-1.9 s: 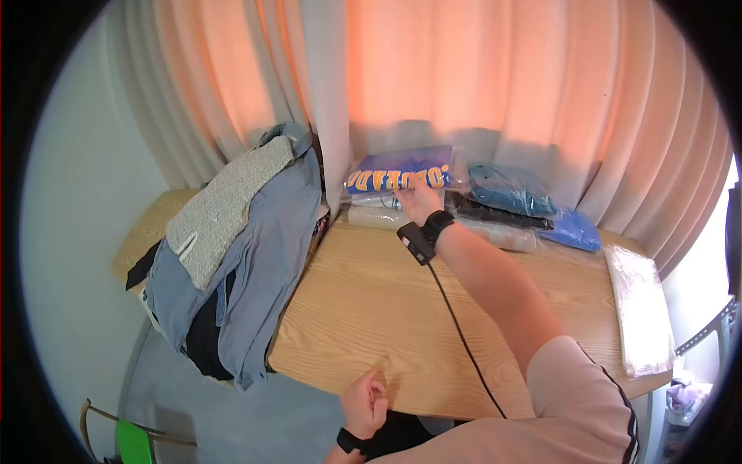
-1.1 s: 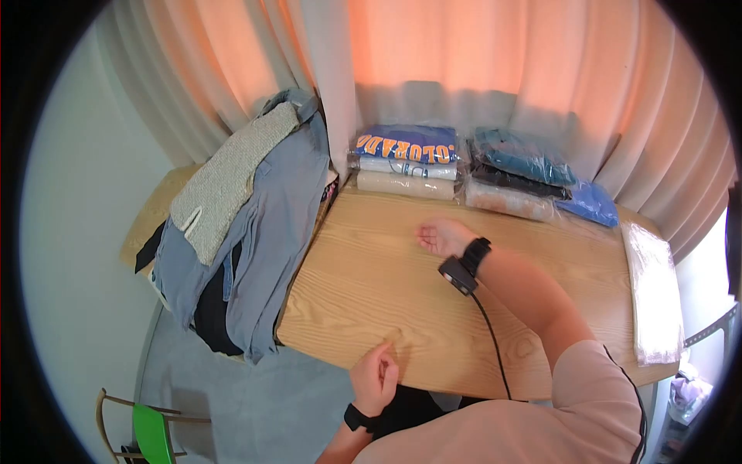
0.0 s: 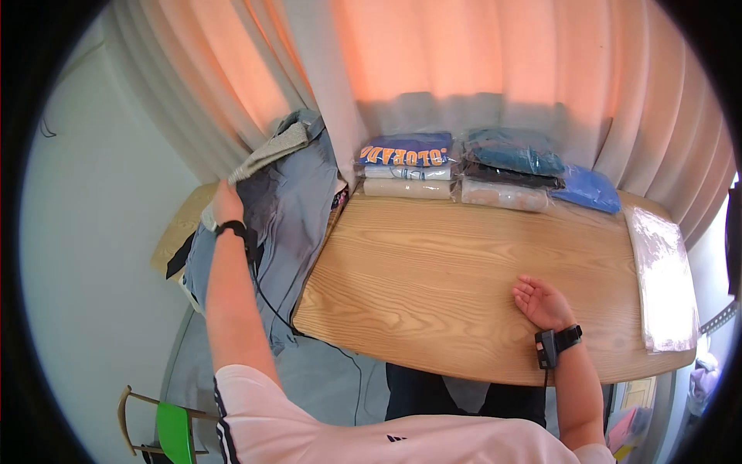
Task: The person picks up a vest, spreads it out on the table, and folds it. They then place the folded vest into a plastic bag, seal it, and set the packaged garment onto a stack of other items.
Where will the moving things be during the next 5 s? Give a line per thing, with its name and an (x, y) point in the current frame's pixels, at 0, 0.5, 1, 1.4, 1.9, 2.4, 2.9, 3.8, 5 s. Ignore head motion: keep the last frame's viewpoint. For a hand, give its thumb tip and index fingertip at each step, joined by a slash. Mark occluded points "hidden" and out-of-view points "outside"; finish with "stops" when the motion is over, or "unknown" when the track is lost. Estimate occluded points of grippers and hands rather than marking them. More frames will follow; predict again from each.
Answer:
light green sequined tweed vest: (253, 165) (305, 186) (492, 255) (534, 296) (514, 318) (518, 316) (519, 320) (535, 316) (508, 314)
left hand: (232, 183)/(228, 181) (261, 98)/(272, 99) (404, 137)/(432, 144) (399, 264)/(417, 268) (403, 316)/(402, 298) (580, 381)/(601, 368) (585, 369)/(591, 363) (519, 332)/(535, 321) (424, 376)/(448, 348)
right hand: (535, 278)/(521, 278) (525, 284)/(513, 282) (561, 268)/(544, 256) (638, 201)/(627, 193) (607, 285)/(609, 276) (585, 292)/(588, 281) (585, 296)/(586, 294) (598, 357)/(606, 342) (567, 386)/(574, 356)

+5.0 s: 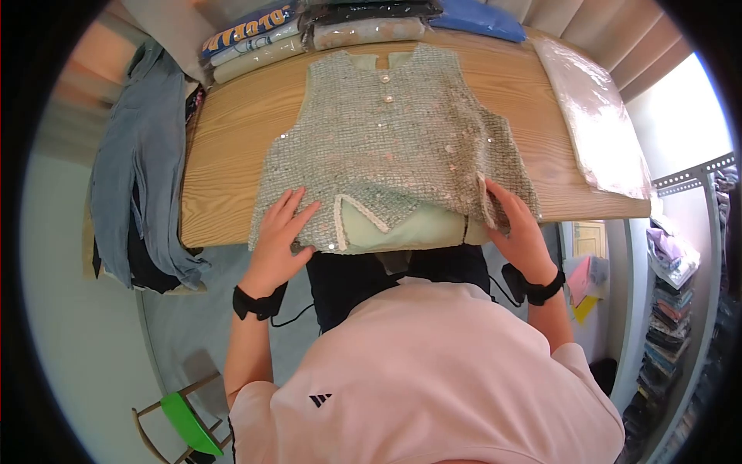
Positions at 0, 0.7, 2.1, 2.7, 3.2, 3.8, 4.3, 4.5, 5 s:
light green sequined tweed vest: (392, 151) (389, 170) (469, 124) (308, 155) (316, 75) (388, 161) (397, 139) (395, 146) (394, 155)
left hand: (307, 247)/(319, 204) (267, 237)/(272, 223) outside (127, 99)/(147, 78) (130, 102)/(140, 83) (267, 219)/(264, 202) (276, 171)/(271, 156) (259, 205)/(253, 186) (303, 228)/(290, 189)
right hand: (490, 226)/(486, 187) (517, 218)/(516, 212) (498, 178)/(468, 174) (393, 175)/(366, 179) (507, 62)/(475, 53) (522, 191)/(529, 179) (511, 158)/(522, 144) (530, 187)/(541, 169) (481, 191)/(487, 153)

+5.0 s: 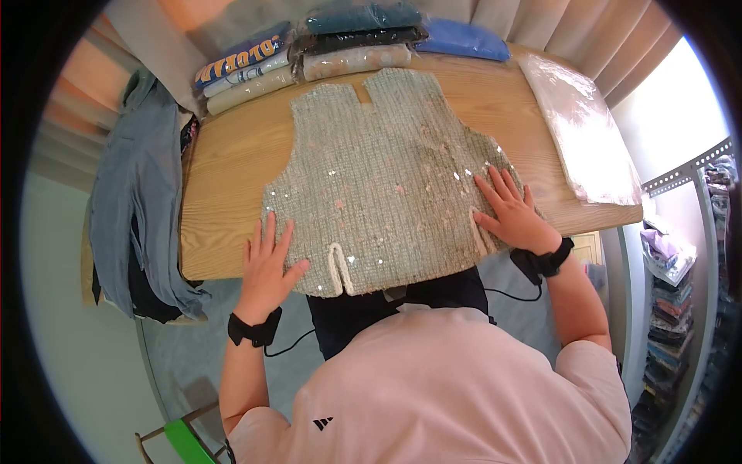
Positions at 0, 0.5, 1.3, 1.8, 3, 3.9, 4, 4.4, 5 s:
light green sequined tweed vest: (388, 188) (376, 185) (382, 185) (380, 188) (375, 191) (373, 188) stops
left hand: (304, 262)/(288, 224) (300, 279)/(281, 235) unknown
right hand: (474, 217)/(479, 179) (451, 93)/(436, 76) (394, 72)/(398, 67) (387, 87)/(388, 73) (513, 198)/(521, 186) (436, 256)/(425, 225) (439, 254)/(427, 222) (427, 262)/(413, 224) (441, 260)/(416, 229)

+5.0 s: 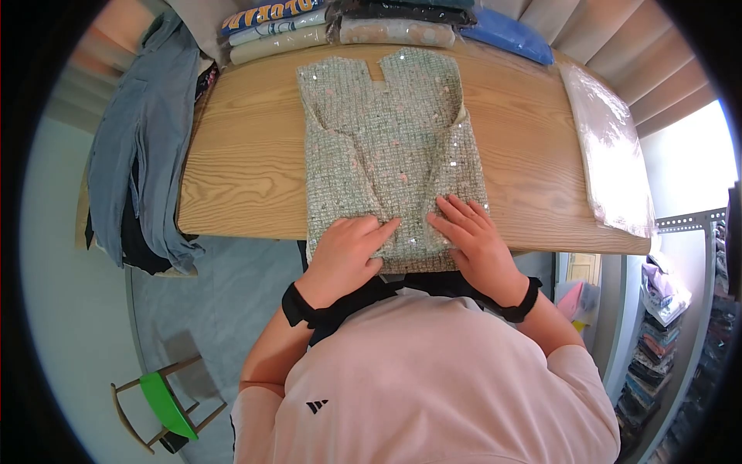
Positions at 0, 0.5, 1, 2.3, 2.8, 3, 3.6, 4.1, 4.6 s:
light green sequined tweed vest: (392, 160) (394, 170) (394, 171) (388, 171) (371, 150) (372, 148) (370, 114) (408, 150) (408, 152)
left hand: (373, 257)/(398, 220) (301, 237)/(312, 199) (312, 235)/(348, 214) (309, 168)/(326, 170) (298, 140)/(310, 146) (292, 134)/(293, 136) (297, 95)/(296, 83) (278, 199)/(299, 176) (333, 193)/(331, 169)
right hand: (451, 252)/(432, 216) (506, 234)/(479, 206) (486, 245)/(454, 222) (461, 134)/(444, 134) (432, 119)/(428, 108) (434, 119)/(439, 107) (452, 96)/(447, 86) (524, 182)/(514, 160) (498, 187)/(496, 178)

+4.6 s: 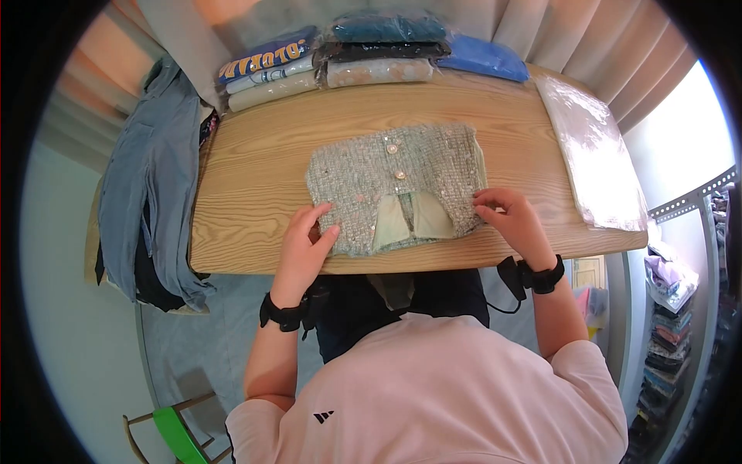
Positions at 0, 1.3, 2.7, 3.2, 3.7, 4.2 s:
light green sequined tweed vest: (398, 186) (432, 177) stops
clear plastic bag: hidden (606, 152) (590, 142) (433, 175) (306, 181) (288, 189)
left hand: (333, 229)/(330, 208) (389, 252)/(382, 216) (396, 234)/(392, 202) (344, 229)/(356, 196) (248, 204)/(268, 208) (222, 204)/(236, 210)
right hand: (482, 208)/(481, 200) (584, 184)/(595, 175) (570, 181)/(570, 192) (367, 306)/(376, 294) (447, 202)/(447, 167) (486, 173)/(487, 169)

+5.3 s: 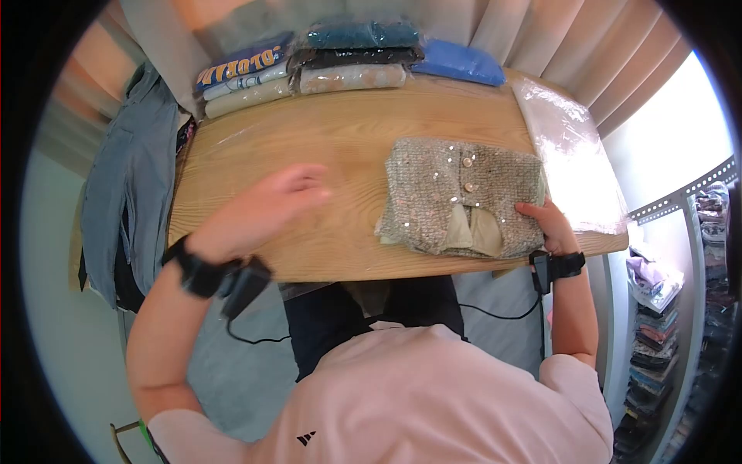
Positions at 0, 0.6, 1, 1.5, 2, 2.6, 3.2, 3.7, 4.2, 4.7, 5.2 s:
light green sequined tweed vest: (464, 197) (464, 199) (481, 148) (448, 156) (483, 198) (474, 191) (470, 200) (390, 236) (367, 255) (340, 167) (339, 127)
clear plastic bag: (272, 186) (272, 186) (272, 186) (272, 186) (249, 216) (259, 219) (264, 221) (259, 203) (238, 206) (245, 168) (267, 130)
left hand: (324, 190)/(326, 178) (433, 177)/(437, 177) (482, 202)/(470, 143) (470, 286)/(491, 226) (252, 286)/(252, 254) (291, 293)/(281, 258) (310, 319)/(300, 282) (259, 278)/(265, 219) (285, 276)/(282, 215) (353, 261)/(357, 193) (354, 274)/(400, 206)
right hand: (517, 205)/(513, 192) (526, 215)/(536, 178) (490, 203)/(486, 178) (482, 209)/(466, 187) (512, 227)/(501, 215) (509, 217)/(494, 207) (499, 230)/(490, 213) (415, 270)/(405, 244) (368, 267)/(359, 252) (365, 188)/(359, 175) (354, 141)/(363, 127)

